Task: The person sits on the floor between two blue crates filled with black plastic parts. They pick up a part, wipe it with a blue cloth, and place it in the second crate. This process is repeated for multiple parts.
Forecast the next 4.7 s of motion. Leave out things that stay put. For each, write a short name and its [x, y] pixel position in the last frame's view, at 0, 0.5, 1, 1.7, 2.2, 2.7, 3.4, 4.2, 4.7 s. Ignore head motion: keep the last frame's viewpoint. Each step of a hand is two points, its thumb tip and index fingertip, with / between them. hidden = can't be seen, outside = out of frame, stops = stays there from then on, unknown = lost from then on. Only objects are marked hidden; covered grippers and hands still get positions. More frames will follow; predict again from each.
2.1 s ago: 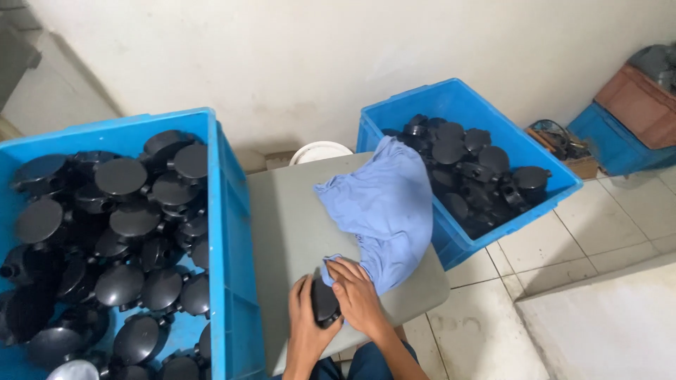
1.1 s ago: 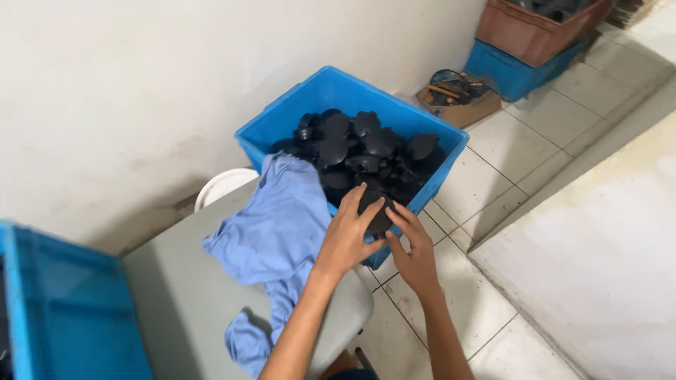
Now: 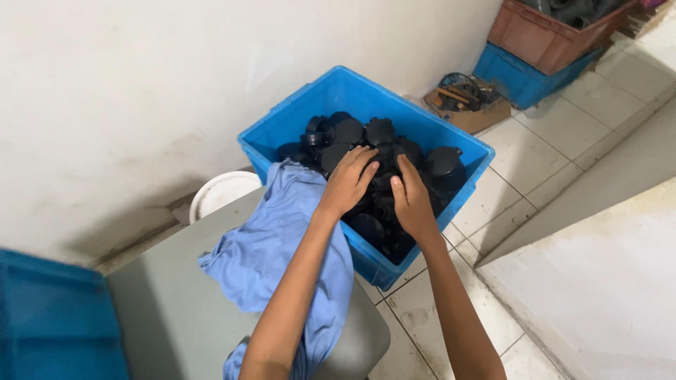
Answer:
blue cloth: [280, 253] [280, 253] [280, 253] [280, 253] [280, 253] [280, 253] [280, 253] [288, 280] [288, 275]
left hand: [379, 162]/[379, 152] [282, 184]/[281, 155] outside outside outside outside outside outside outside
right hand: [394, 177]/[398, 156] [292, 201]/[282, 156] outside outside/[99, 372] outside outside outside outside outside

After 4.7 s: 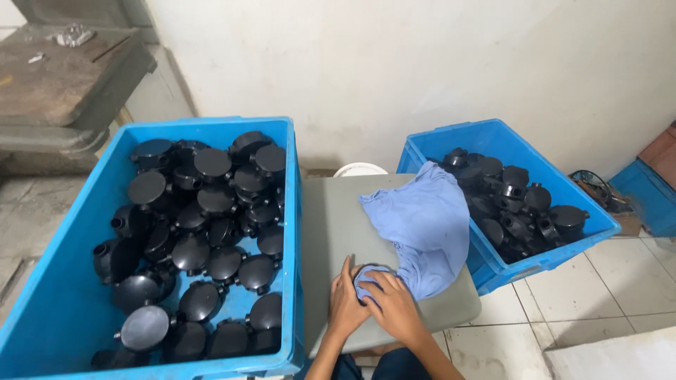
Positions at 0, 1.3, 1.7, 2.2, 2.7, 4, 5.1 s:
left hand: [380, 294]/[351, 257] [382, 297]/[352, 259] [381, 301]/[348, 259] [385, 308]/[354, 261] [389, 310]/[359, 263] [377, 304]/[359, 265] [374, 299]/[367, 268]
right hand: [364, 296]/[359, 285] [355, 312]/[366, 273] [360, 318]/[362, 280] [359, 301]/[374, 263] [363, 304]/[365, 279] [365, 302]/[361, 288] [360, 300]/[376, 266]

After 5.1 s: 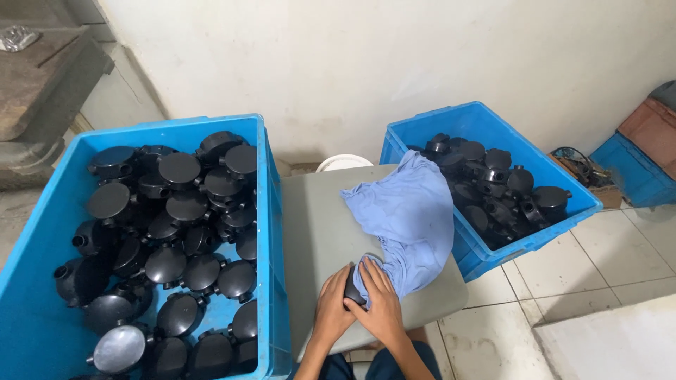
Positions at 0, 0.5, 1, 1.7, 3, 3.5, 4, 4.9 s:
left hand: [359, 297]/[351, 266] [362, 298]/[352, 267] [365, 299]/[350, 265] [362, 300]/[348, 266] [354, 291]/[364, 278] [346, 290]/[358, 282] [341, 282]/[350, 271] [333, 283]/[347, 274]
right hand: [345, 299]/[360, 263] [347, 300]/[348, 279] [347, 298]/[354, 270] [347, 298]/[359, 264] [352, 306]/[369, 271] [361, 300]/[373, 269] [384, 286]/[378, 290] [374, 291]/[375, 283]

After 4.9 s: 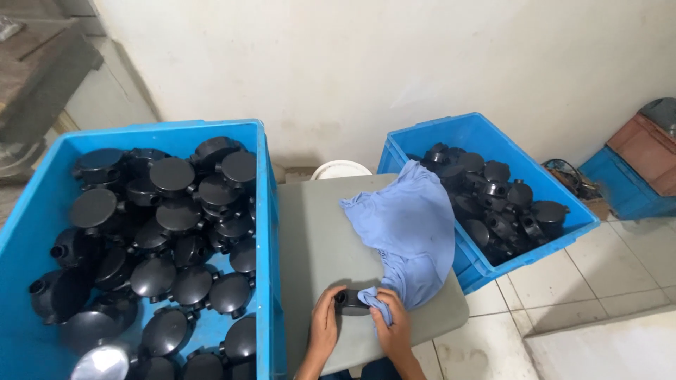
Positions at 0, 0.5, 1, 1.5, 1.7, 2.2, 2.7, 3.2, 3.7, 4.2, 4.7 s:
round black plastic part: [354, 302] [355, 302] [358, 314] [349, 304] [346, 311] [351, 313] [349, 317] [346, 310] [351, 308] [349, 307] [346, 311]
left hand: [331, 298]/[345, 289] [331, 300]/[347, 290] [365, 317]/[357, 291] [352, 314]/[342, 289] [361, 317]/[350, 298] [360, 317]/[360, 292] [360, 329]/[361, 292] [361, 319]/[352, 291] [358, 315]/[350, 292] stops
right hand: [373, 307]/[374, 298] [371, 306]/[369, 308] [378, 294]/[384, 309] [380, 298]/[374, 311] [368, 315]/[362, 292] [370, 311]/[376, 286] [352, 335]/[346, 305] [371, 297]/[366, 284] [388, 293]/[388, 278] [377, 310]/[374, 303] [360, 319]/[362, 320]

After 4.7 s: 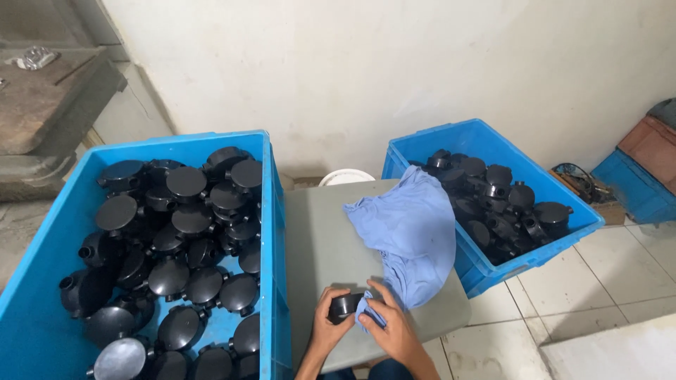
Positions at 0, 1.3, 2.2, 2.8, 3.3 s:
round black plastic part: [348, 307] [361, 313] [356, 298] [357, 305] [357, 305]
left hand: [357, 310]/[350, 294] [368, 320]/[361, 297] [357, 296]/[351, 279] [372, 322]/[352, 280] [377, 323]/[354, 289]
right hand: [360, 313]/[363, 316] [373, 308]/[377, 322] [377, 302]/[375, 277] [353, 322]/[357, 282] [339, 310]/[359, 269]

